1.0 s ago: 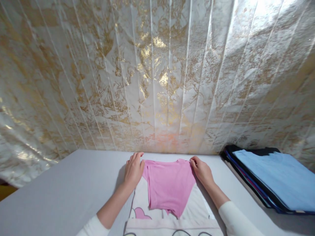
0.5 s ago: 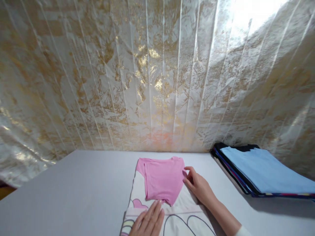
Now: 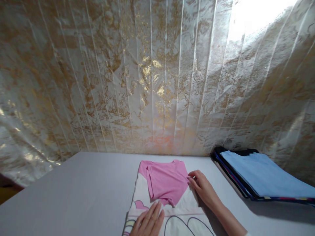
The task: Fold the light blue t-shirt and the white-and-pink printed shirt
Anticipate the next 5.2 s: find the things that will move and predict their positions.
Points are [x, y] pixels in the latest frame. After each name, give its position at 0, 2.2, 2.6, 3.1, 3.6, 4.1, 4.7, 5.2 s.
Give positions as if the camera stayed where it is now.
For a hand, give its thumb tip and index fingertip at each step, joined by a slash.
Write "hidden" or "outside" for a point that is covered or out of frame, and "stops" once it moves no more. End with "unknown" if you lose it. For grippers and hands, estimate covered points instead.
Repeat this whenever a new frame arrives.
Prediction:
right hand: [190, 179]/[188, 178] [182, 161]/[182, 164] [181, 163]/[181, 164] [182, 162]/[180, 162] [201, 204]/[203, 205] [208, 214]/[201, 206] [212, 229]/[207, 225] [203, 205]/[204, 209]

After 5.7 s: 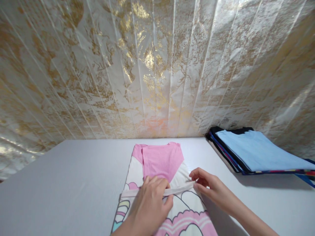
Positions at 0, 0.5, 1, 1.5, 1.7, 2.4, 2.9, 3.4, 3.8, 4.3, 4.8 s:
white-and-pink printed shirt: [160, 190] [160, 191] [158, 201] [158, 200] [157, 202] [158, 202] [159, 201] [157, 201] [160, 198] [159, 193] [159, 193]
left hand: [166, 194]/[169, 194] [159, 226]/[172, 208] [139, 230]/[142, 196] [121, 196]/[120, 201] [123, 192]/[124, 198] [116, 230]/[120, 206] unknown
right hand: [194, 186]/[191, 183] [186, 224]/[178, 200] outside/[177, 209] [189, 202]/[184, 184] [190, 197]/[183, 181] [127, 193]/[128, 189] [130, 189]/[131, 191] [154, 182]/[150, 179] [196, 190]/[199, 196] [195, 190]/[196, 193] [194, 197]/[185, 193]

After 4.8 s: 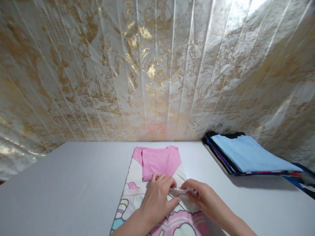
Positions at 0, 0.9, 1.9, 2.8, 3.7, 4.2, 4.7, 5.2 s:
white-and-pink printed shirt: [158, 191] [159, 191] [158, 192] [160, 192] [161, 189] [160, 188] [161, 183] [162, 185]
left hand: [178, 197]/[176, 191] [157, 197]/[163, 194] outside/[194, 204] [176, 169]/[182, 167] [181, 151]/[184, 152] [146, 167]/[148, 156] [137, 148]/[140, 146] [139, 146]/[140, 148]
right hand: [190, 195]/[182, 191] [200, 197]/[191, 197] [194, 173]/[190, 171] [199, 188]/[198, 193] unknown

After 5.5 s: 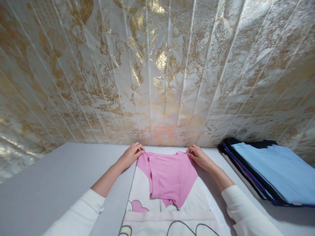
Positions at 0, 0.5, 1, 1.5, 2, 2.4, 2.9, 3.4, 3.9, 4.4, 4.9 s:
white-and-pink printed shirt: [169, 204] [169, 202] [168, 198] [169, 198] [169, 197] [167, 198] [168, 197] [167, 197] [166, 203] stops
left hand: [144, 152]/[144, 154] [142, 148]/[141, 153] [142, 150]/[146, 147] [170, 194]/[162, 171] [170, 178]/[168, 164] [154, 166]/[153, 153] [172, 218]/[167, 186] [148, 160]/[144, 150] [145, 205]/[153, 183] [156, 183]/[153, 186] [152, 175]/[154, 174]
right hand: [188, 153]/[186, 155] [190, 152]/[189, 153] [188, 150]/[185, 145] [182, 172]/[187, 160] [175, 168]/[178, 158] [174, 168]/[180, 156] [156, 163]/[153, 153] [169, 167]/[170, 155] [177, 196]/[172, 176] [173, 224]/[164, 202] [173, 226]/[165, 204]

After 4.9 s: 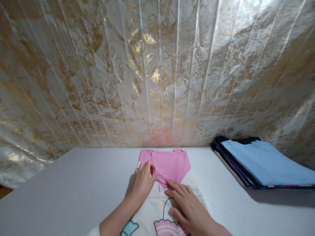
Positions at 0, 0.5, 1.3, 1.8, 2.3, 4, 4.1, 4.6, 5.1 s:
white-and-pink printed shirt: [165, 195] [165, 195] [165, 194] [165, 194] [165, 192] hidden [166, 215] [162, 193] [159, 189]
left hand: [153, 172]/[154, 171] [152, 172]/[153, 174] [154, 153]/[152, 151] [155, 151]/[154, 147] [168, 175]/[164, 160] unknown
right hand: [172, 210]/[164, 195] [173, 213]/[164, 196] [172, 214]/[163, 195] [173, 213]/[163, 195] [171, 166]/[170, 157] unknown

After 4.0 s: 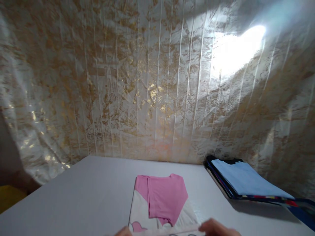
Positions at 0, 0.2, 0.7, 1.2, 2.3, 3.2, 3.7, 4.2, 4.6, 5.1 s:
white-and-pink printed shirt: hidden [166, 205] [162, 197] [160, 195] [160, 195] [161, 196] [160, 194] [158, 196] [167, 196] [165, 197]

